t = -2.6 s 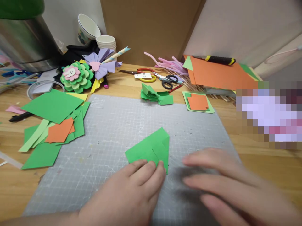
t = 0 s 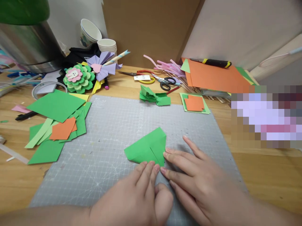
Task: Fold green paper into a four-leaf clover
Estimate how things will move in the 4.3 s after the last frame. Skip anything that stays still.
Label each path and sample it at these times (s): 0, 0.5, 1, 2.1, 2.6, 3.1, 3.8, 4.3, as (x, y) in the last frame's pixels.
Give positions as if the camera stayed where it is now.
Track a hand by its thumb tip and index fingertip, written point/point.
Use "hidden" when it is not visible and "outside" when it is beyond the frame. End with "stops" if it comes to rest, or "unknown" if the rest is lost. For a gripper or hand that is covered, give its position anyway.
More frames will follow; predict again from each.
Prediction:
folded green paper sheet: (148, 148) (149, 149) (150, 147) (152, 155) (152, 155) (153, 157) stops
left hand: (159, 196)/(157, 187) (128, 185)/(141, 174) (143, 184)/(157, 167) (141, 179)/(156, 169) (142, 179)/(158, 169) (148, 167)/(149, 162) (148, 161)/(148, 161) (148, 155)/(148, 160)
right hand: (175, 181)/(158, 171) (176, 181)/(160, 175) (168, 176)/(164, 177) (174, 176)/(157, 168) (175, 179)/(155, 170) (174, 179)/(154, 169) stops

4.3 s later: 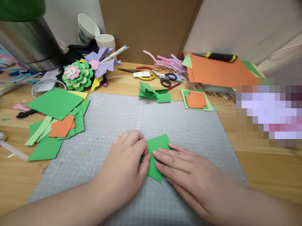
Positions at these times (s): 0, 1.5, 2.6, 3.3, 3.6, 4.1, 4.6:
folded green paper sheet: (152, 156) (151, 155) (149, 157) (147, 156) stops
left hand: (146, 153)/(146, 158) (149, 158)/(149, 157) (120, 152)/(121, 146) (142, 209)/(153, 185) (150, 210)/(154, 193) (166, 211)/(160, 190) (162, 208)/(166, 193)

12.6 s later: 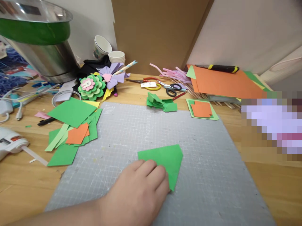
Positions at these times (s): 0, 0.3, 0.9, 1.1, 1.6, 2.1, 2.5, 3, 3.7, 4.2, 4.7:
folded green paper sheet: (165, 162) (165, 162) (164, 175) (163, 170) (162, 166) stops
left hand: (166, 188)/(166, 185) (162, 186)/(164, 185) (150, 190)/(154, 195) (155, 185)/(152, 191) (154, 169)/(151, 177) (153, 164)/(151, 174) (153, 165)/(150, 175) (153, 165)/(150, 174) (153, 164)/(150, 174) (154, 162)/(150, 173) (157, 165)/(162, 164)

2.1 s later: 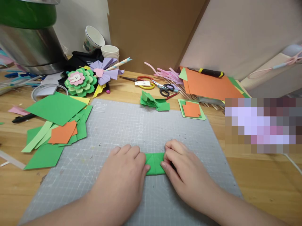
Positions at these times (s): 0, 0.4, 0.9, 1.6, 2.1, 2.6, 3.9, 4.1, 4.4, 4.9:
folded green paper sheet: (153, 164) (153, 164) (154, 164) (153, 163) (154, 164) (154, 164) (149, 166) (149, 166) (147, 166) (152, 165)
left hand: (144, 163)/(142, 173) (145, 164)/(142, 173) (144, 163)/(141, 173) (145, 163)/(141, 173) (146, 161)/(142, 172) (149, 163)/(153, 162) (146, 158)/(151, 158) stops
right hand: (165, 160)/(169, 169) (165, 162)/(168, 169) (165, 160)/(169, 169) (165, 160)/(169, 168) (164, 159)/(168, 167) (165, 158)/(168, 166) (150, 188)/(145, 190) (150, 193)/(140, 188) (144, 189)/(140, 193) (135, 201)/(136, 195)

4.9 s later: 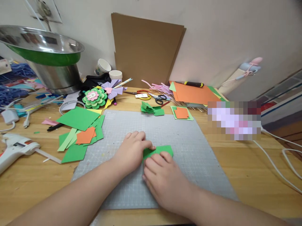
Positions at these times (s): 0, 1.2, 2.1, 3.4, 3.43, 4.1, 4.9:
left hand: (150, 147)/(152, 150) (147, 150)/(158, 150) (143, 155)/(158, 147) (144, 151)/(157, 148) (144, 151)/(157, 148) (143, 150)/(158, 147) (157, 169)/(162, 167)
right hand: (145, 176)/(145, 176) (165, 162)/(154, 156) (164, 158)/(154, 154) (167, 163)/(157, 158) (168, 162)/(158, 158) (184, 159)/(172, 158) (164, 157)/(157, 157)

